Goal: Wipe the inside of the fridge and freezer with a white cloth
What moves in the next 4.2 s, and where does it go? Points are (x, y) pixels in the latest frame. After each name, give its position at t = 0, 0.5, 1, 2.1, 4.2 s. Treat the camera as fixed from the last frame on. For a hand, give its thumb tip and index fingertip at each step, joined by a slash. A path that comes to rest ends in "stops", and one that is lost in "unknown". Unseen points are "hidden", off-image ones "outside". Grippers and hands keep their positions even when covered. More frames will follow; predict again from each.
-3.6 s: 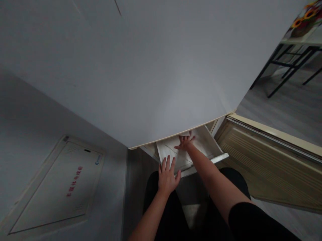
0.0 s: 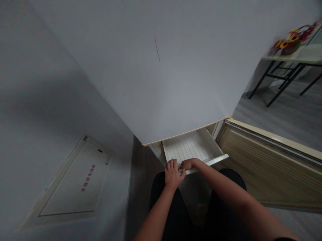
white cloth: (181, 167) (187, 164) (205, 152) (204, 138) (189, 160)
left hand: (182, 169)/(177, 160) (184, 169)/(177, 158) (184, 169)/(177, 159) (184, 169)/(179, 160) (174, 164)/(170, 156)
right hand: (181, 173)/(181, 172) (190, 168)/(192, 167) (205, 152)/(203, 152) (200, 142)/(200, 140) (185, 166)/(186, 167)

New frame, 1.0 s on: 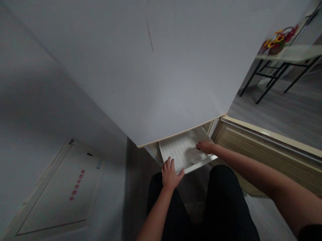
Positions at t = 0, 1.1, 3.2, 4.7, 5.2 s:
white cloth: (201, 150) (200, 136) (186, 159) (184, 172) (200, 163)
left hand: (181, 169)/(173, 159) (181, 168)/(175, 160) (171, 164)/(167, 157) (175, 165)/(170, 157) (174, 165)/(170, 158)
right hand: (201, 150)/(199, 150) (196, 140)/(196, 139) (182, 165)/(183, 166) (177, 168)/(170, 165) (174, 163)/(175, 157)

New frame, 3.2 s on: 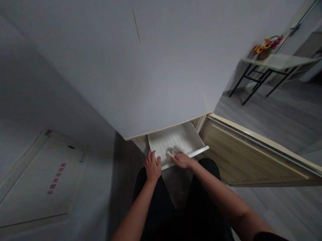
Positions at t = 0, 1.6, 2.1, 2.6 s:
white cloth: (174, 153) (171, 165) (186, 157) (166, 165)
right hand: (169, 159)/(170, 160) (164, 161)/(157, 159) (161, 157)/(163, 151) (162, 162)/(151, 162)

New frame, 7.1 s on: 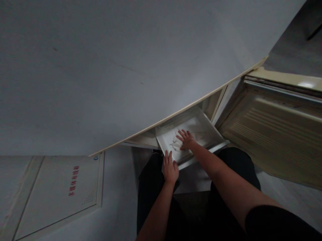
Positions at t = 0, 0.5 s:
white cloth: (179, 142) (187, 143)
right hand: (181, 150)/(176, 138) (187, 141)/(189, 139)

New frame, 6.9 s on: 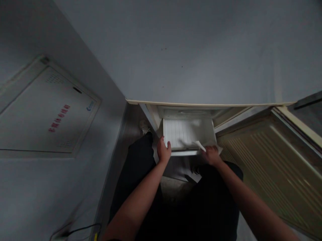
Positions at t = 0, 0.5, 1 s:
white cloth: (207, 149) (179, 151) hidden
left hand: (169, 142)/(165, 137) (170, 139)/(167, 133) (190, 159)/(196, 152)
right hand: (202, 152)/(201, 150) (168, 159)/(168, 148) unknown

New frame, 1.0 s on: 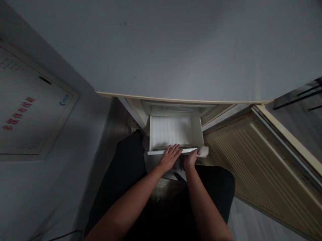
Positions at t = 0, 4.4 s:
white plastic freezer drawer: (176, 134) (178, 109)
left hand: (177, 158)/(183, 150) (172, 134)/(172, 135)

